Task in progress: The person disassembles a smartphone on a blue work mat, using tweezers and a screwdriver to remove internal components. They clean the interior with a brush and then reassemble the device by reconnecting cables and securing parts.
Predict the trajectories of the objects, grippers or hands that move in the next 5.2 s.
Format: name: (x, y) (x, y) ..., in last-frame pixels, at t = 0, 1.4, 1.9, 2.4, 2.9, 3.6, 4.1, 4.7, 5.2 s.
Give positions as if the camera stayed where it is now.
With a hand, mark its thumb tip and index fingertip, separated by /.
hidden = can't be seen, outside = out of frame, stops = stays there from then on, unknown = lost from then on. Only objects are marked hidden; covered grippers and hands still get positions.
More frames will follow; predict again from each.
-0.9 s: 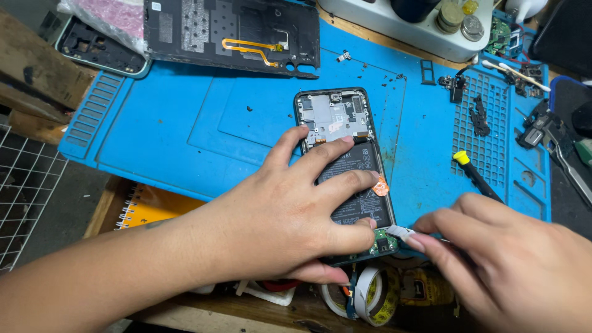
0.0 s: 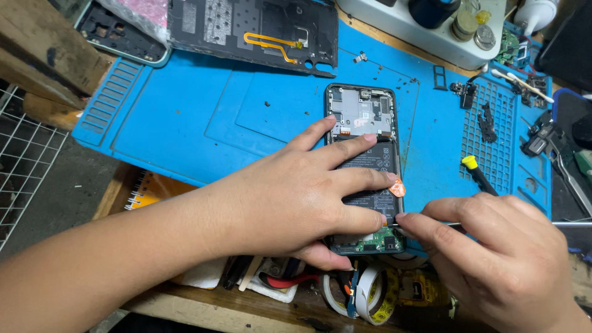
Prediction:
opened smartphone with exposed battery: (364, 169) (367, 169) (370, 170) (370, 170) (370, 170) (370, 173) (366, 178) (364, 179) (379, 186)
metal tweezers: (462, 224) (486, 249) (498, 201) (482, 200) (468, 205) (423, 266) (448, 246) (390, 244) (561, 325)
small green circuit board: (375, 242) (375, 242) (375, 242) (375, 242) (375, 242) (375, 242) hidden hidden (502, 259)
left hand: (342, 272)/(371, 225) (342, 270)/(369, 226) (342, 272)/(373, 226) (341, 272)/(374, 226) (340, 271)/(374, 225) (342, 272)/(381, 223) (337, 272)/(365, 222) (338, 274)/(376, 216) (359, 237)/(382, 213)
right hand: (437, 244)/(409, 219) (426, 251)/(409, 224) (426, 237)/(406, 223) (416, 236)/(408, 222) (414, 229)/(408, 220) (404, 270)/(409, 229) (411, 271)/(372, 240) (395, 254)/(385, 236) (483, 251)/(501, 222)

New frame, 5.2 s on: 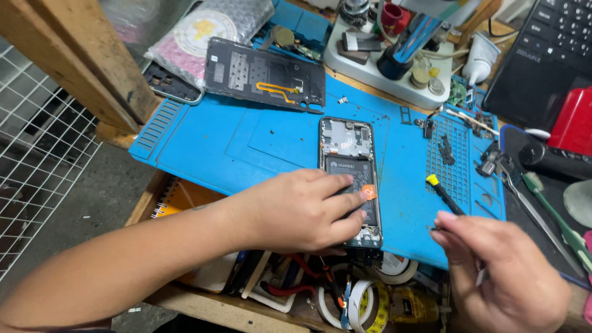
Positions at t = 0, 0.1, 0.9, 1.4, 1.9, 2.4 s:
opened smartphone with exposed battery: (350, 182) (353, 182) (301, 69) (279, 92) stops
metal tweezers: (480, 276) (478, 267) (502, 270) (517, 272) (488, 245) (466, 224)
small green circuit board: (435, 228) (440, 224) (437, 198) (450, 232) (429, 246) (374, 217)
left hand: (339, 227)/(356, 208) (342, 231)/(362, 208) (287, 138)/(319, 106) (259, 153)/(292, 128) (405, 274)/(432, 221) (373, 229)/(372, 221)
right hand: (427, 229)/(435, 205) (445, 215)/(453, 202) (451, 214)/(446, 187) (475, 238)/(474, 233) (459, 256)/(465, 252) (461, 222)/(464, 192)

